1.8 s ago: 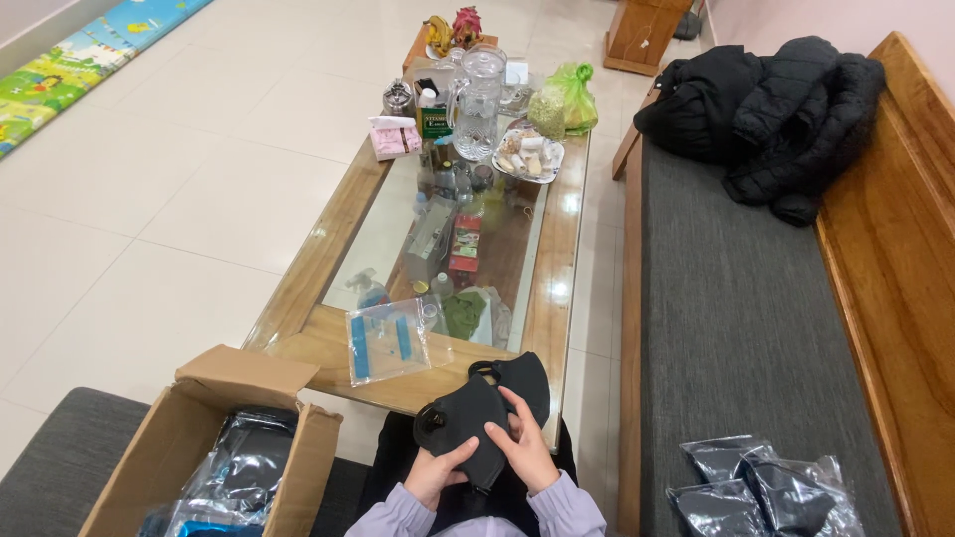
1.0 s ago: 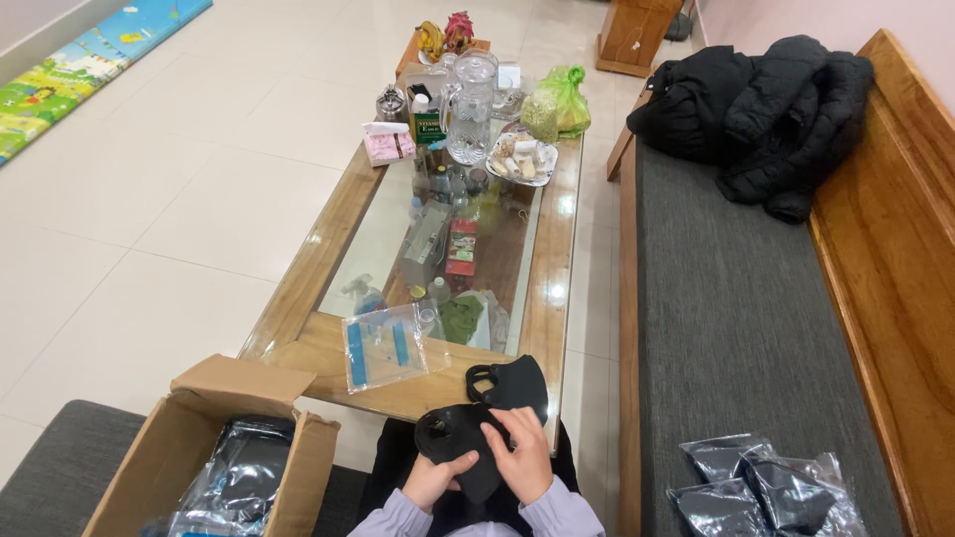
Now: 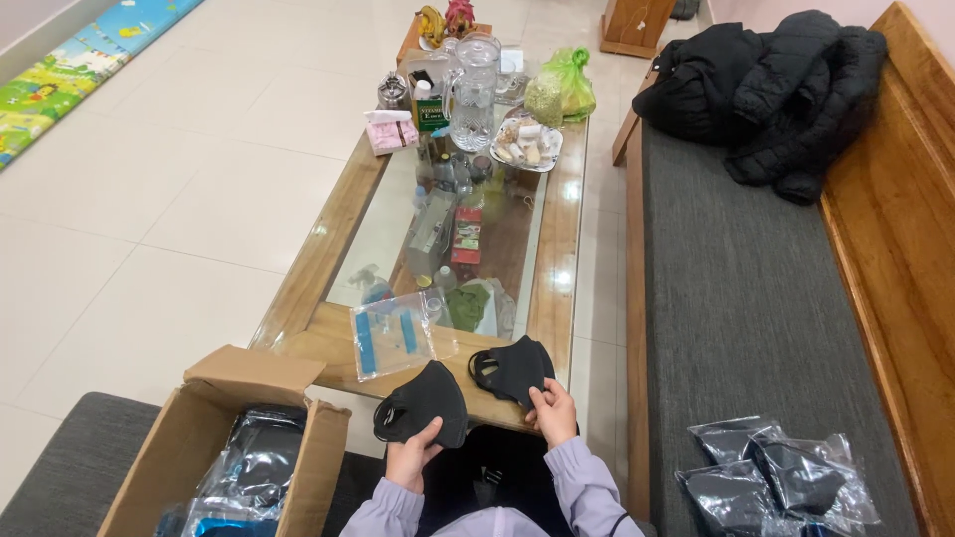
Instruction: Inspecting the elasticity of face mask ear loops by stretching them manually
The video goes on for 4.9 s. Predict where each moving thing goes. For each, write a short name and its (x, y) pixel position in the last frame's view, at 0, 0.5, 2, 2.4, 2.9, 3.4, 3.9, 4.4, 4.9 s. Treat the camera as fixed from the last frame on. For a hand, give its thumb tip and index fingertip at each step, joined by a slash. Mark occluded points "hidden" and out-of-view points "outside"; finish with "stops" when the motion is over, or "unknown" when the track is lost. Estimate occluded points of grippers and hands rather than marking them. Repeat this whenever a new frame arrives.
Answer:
stack of black face masks: (424, 407) (433, 408) (471, 422) (468, 435) (443, 417) (440, 415) (419, 412) (430, 415) (450, 421)
black face mask: hidden hidden hidden hidden (477, 402) (477, 401) (514, 369) stops
left hand: (439, 419)/(425, 406) (449, 422)/(433, 406) (480, 444)/(469, 419) (484, 449)/(472, 431) (468, 432)/(459, 420) (459, 426)/(445, 411) (440, 423)/(416, 415) (444, 426)/(426, 410) (463, 434)/(452, 420)
right hand: (531, 387)/(540, 378) (537, 387)/(544, 374) (493, 408)/(495, 380) (502, 402)/(500, 399) (481, 427)/(481, 417) (495, 412)/(497, 405) (531, 395)/(536, 387) (538, 394)/(550, 377) (502, 404)/(505, 385)

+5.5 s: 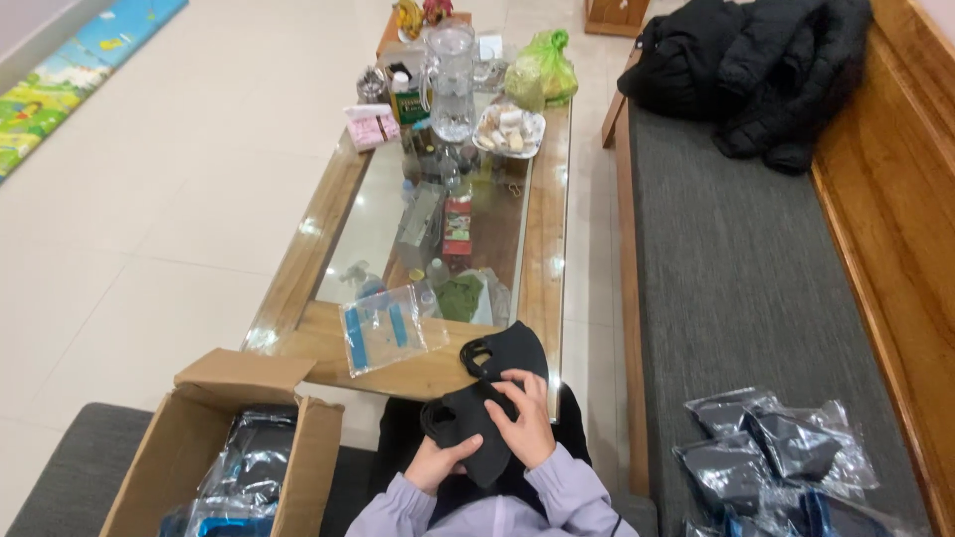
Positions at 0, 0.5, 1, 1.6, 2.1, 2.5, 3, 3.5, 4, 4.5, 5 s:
stack of black face masks: (466, 425) (463, 421) (455, 414) (445, 417) (413, 417) (430, 411) (468, 426) (463, 430) (444, 413) (436, 407) (415, 405)
black face mask: hidden (494, 407) (485, 403) (479, 402) (505, 353) (508, 356) (511, 359) (511, 359) (511, 359) (511, 359) hidden
black face mask: hidden hidden hidden hidden hidden hidden hidden hidden (472, 391) (466, 394) (512, 355)
left hand: (480, 438)/(472, 424) (484, 428)/(476, 418) (480, 425)/(472, 417) (468, 431)/(457, 415) (434, 423)/(411, 417) (445, 421)/(429, 405) (479, 436)/(470, 419) (480, 434)/(470, 417) (469, 425)/(458, 408) (469, 423)/(452, 417) (438, 418)/(418, 409)
right hand: (489, 401)/(491, 390) (498, 427)/(501, 414) (493, 436)/(493, 424) (488, 415)/(483, 405) (525, 373)/(529, 365) (531, 375)/(547, 358) (489, 402)/(489, 378) (490, 403)/(493, 402) (481, 420)/(483, 413) (477, 417)/(473, 405) (522, 377)/(527, 373)

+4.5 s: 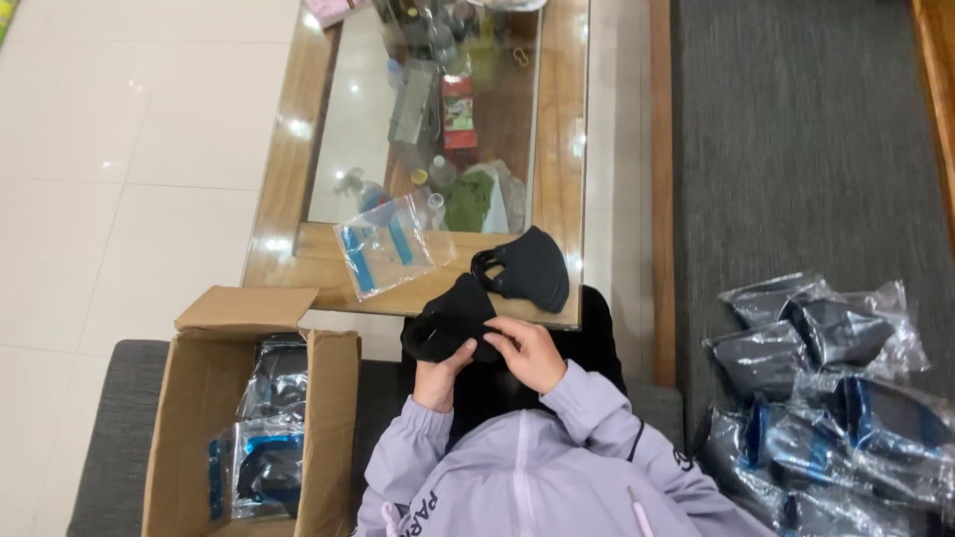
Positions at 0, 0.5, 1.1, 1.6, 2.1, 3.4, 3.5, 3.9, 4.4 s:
stack of black face masks: (445, 325) (424, 323) (440, 325) (447, 324) (444, 328) (469, 338) (468, 339) (446, 333) (444, 323)
black face mask: (473, 313) (523, 263) (519, 266) (513, 271) stops
left hand: (482, 339)/(464, 334) (449, 335)/(428, 326) (459, 341)/(443, 325) (466, 339)/(450, 322) (465, 344)/(446, 326) (485, 349)/(476, 329) (484, 348)/(477, 328) (472, 337)/(461, 326) (475, 343)/(467, 329)
right hand: (488, 334)/(482, 323) (537, 284)/(541, 279) (540, 286)/(556, 261) (508, 386)/(502, 382) unknown

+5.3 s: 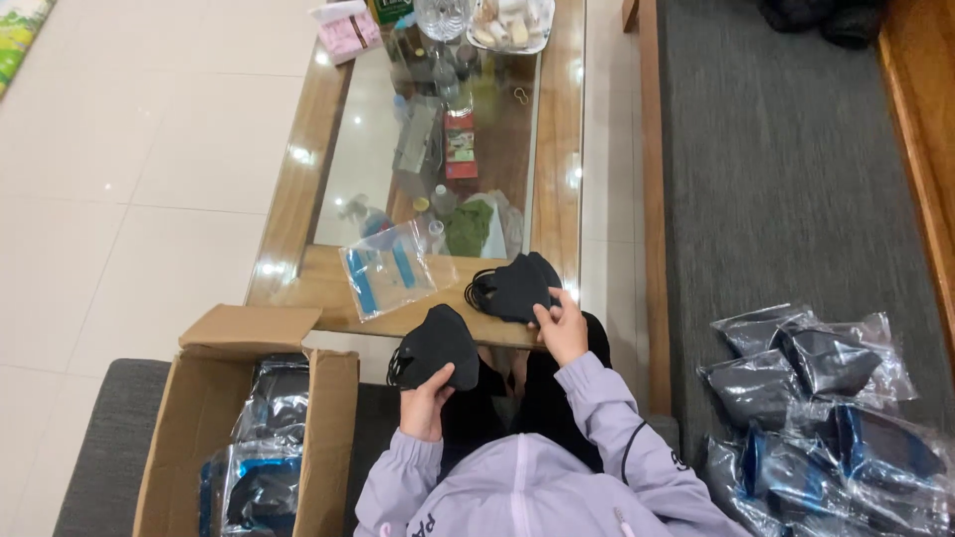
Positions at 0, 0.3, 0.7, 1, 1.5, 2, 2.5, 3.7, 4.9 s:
stack of black face masks: (436, 349) (439, 348) (447, 353) (456, 350) (477, 364) (477, 374) (454, 357) (443, 349) (478, 353)
black face mask: hidden hidden hidden hidden hidden hidden (485, 341) (518, 293) (521, 295)
left hand: (454, 365)/(435, 350) (459, 363)/(443, 353) (462, 367)/(450, 355) (472, 365)/(462, 349) (491, 381)/(483, 361) (493, 380)/(487, 365) (483, 372)/(472, 356) (460, 364)/(443, 350) (492, 371)/(482, 352)
right hand: (536, 305)/(545, 290) (543, 306)/(552, 291) (548, 308)/(566, 288) (527, 315)/(532, 299) (498, 348)/(497, 324) (497, 348)/(496, 344) (491, 362)/(492, 354) (541, 307)/(555, 293) (509, 345)/(511, 311)

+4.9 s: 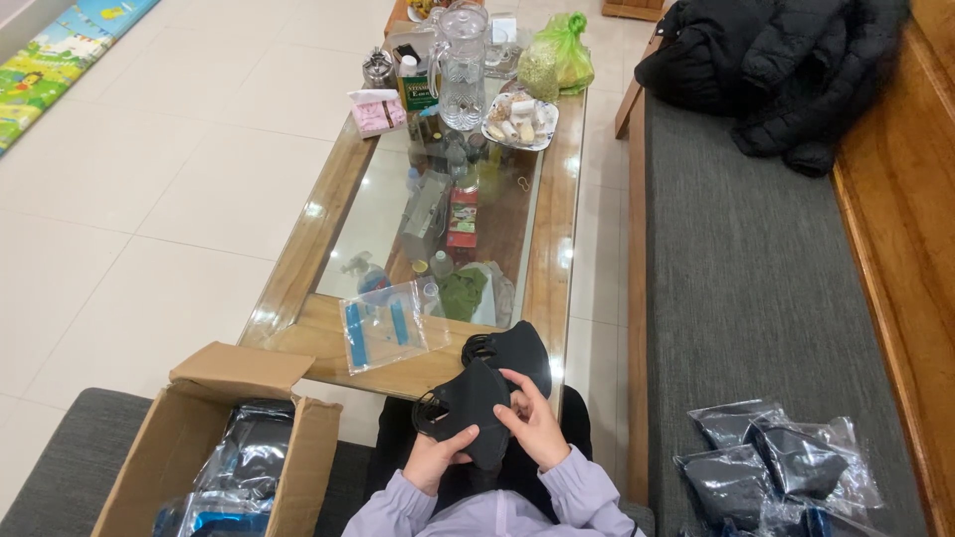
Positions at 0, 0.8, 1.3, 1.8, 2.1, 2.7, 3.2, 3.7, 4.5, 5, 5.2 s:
stack of black face masks: (464, 410) (460, 420) (441, 405) (418, 400) (423, 403) (430, 405) (434, 406) (464, 418) (463, 427) (467, 431) (457, 420)
black face mask: hidden hidden (476, 389) (505, 349) stops
left hand: (476, 430)/(468, 410) (474, 431)/(471, 416) (473, 430)/(464, 421) (441, 415)/(416, 429) (442, 421)/(418, 433) (446, 425)/(442, 426) (451, 427)/(447, 429) (472, 435)/(471, 420) (476, 444)/(470, 428) (479, 444)/(474, 435) (469, 432)/(467, 428)
right hand: (496, 405)/(500, 371) (488, 406)/(490, 397) (482, 418)/(483, 410) (522, 376)/(526, 371) (533, 377)/(536, 371) (530, 377)/(536, 359) (525, 380)/(530, 359) (480, 405)/(485, 375) (489, 396)/(489, 380) (490, 389)/(490, 388) (483, 400)/(483, 386)

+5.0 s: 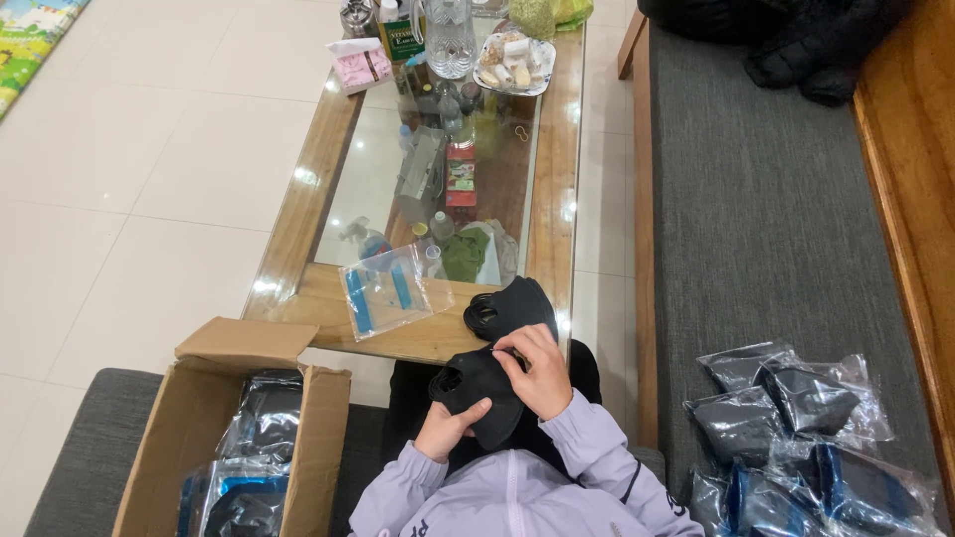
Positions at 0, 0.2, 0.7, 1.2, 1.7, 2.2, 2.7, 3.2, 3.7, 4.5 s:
stack of black face masks: (476, 391) (465, 381) (448, 369) (422, 365) (434, 365) (464, 376) (480, 397) (463, 384) (457, 385) (430, 372)
black face mask: hidden hidden (475, 347) (518, 313) (512, 314) (515, 312) (515, 312) (515, 312) (515, 312) hidden
black face mask: hidden hidden hidden hidden hidden hidden hidden (487, 362) (486, 362) (510, 311)
left hand: (488, 402)/(484, 394) (478, 391)/(476, 387) (475, 390)/(468, 378) (447, 377)/(437, 384) (450, 384)/(445, 376) (476, 397)/(473, 388) (492, 415)/(486, 403) (479, 400)/(471, 387) (475, 397)/(467, 383) (443, 384)/(433, 372)
right hand: (496, 350)/(496, 349) (490, 360)/(489, 347) (488, 374)/(487, 366) (541, 331)/(549, 322) (542, 334)/(545, 315) (511, 339)/(510, 321) (495, 354)/(491, 349) (484, 383)/(490, 374) (489, 371)/(515, 378) (535, 320)/(546, 298)

